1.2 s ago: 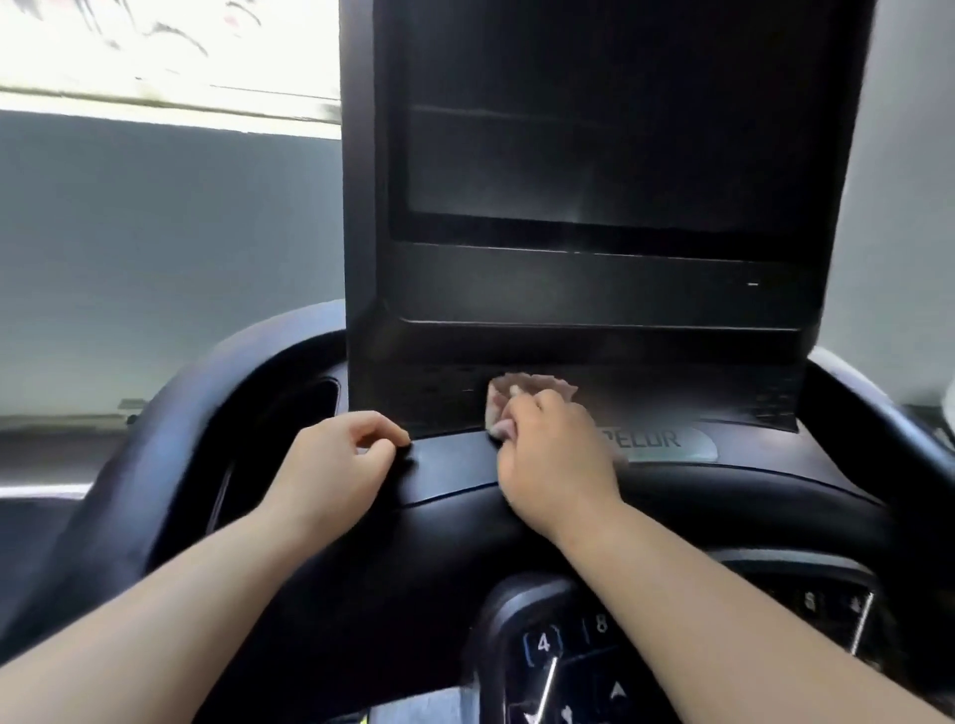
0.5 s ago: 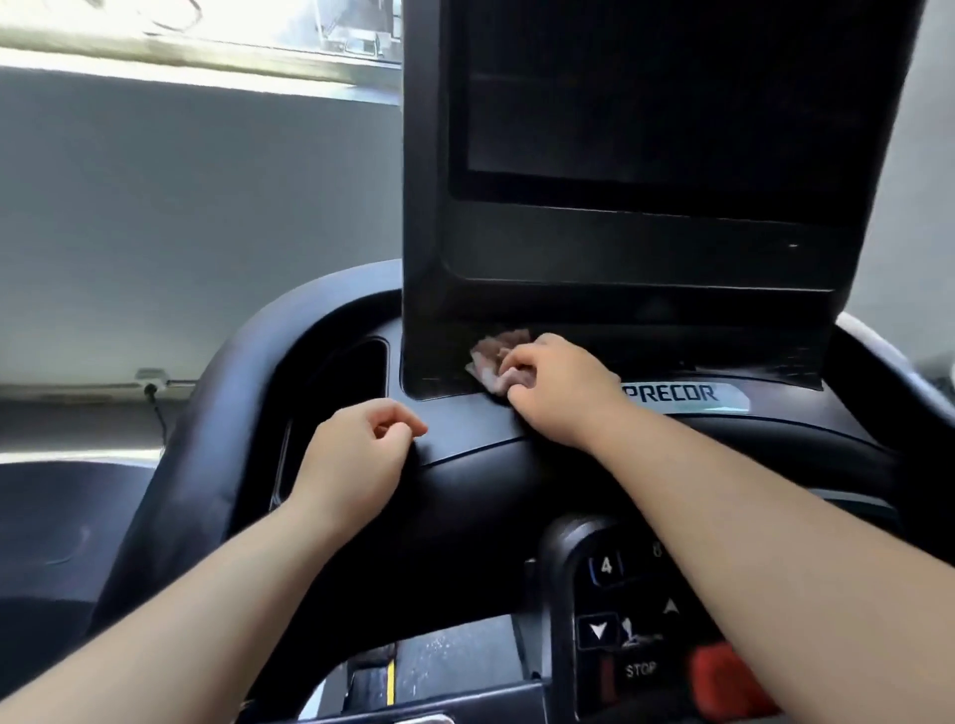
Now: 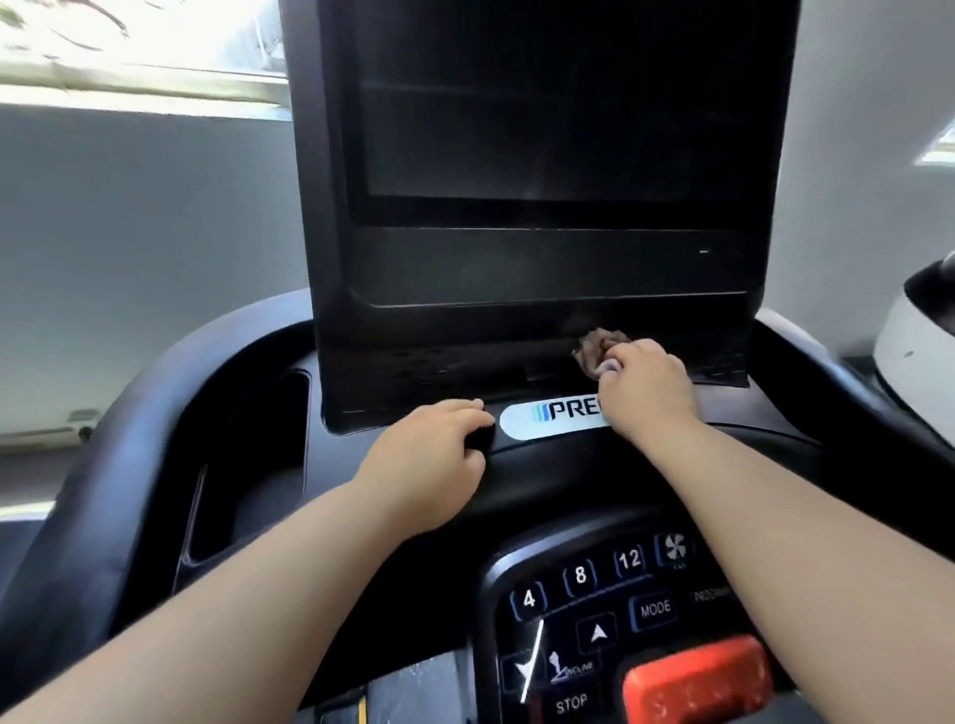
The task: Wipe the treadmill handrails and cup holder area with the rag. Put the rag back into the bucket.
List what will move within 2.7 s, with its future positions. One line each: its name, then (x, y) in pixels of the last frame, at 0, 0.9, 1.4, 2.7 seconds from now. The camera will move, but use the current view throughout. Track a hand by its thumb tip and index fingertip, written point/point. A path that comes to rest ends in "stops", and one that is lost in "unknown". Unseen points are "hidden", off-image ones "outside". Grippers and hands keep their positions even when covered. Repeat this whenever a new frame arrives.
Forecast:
pink patterned rag: (601, 354) (607, 419) (867, 515) outside
left hand: (469, 443)/(498, 406) (593, 412)/(597, 381) (811, 498)/(766, 446) outside
right hand: (614, 367)/(608, 368) (661, 417)/(640, 385) outside/(870, 438) outside

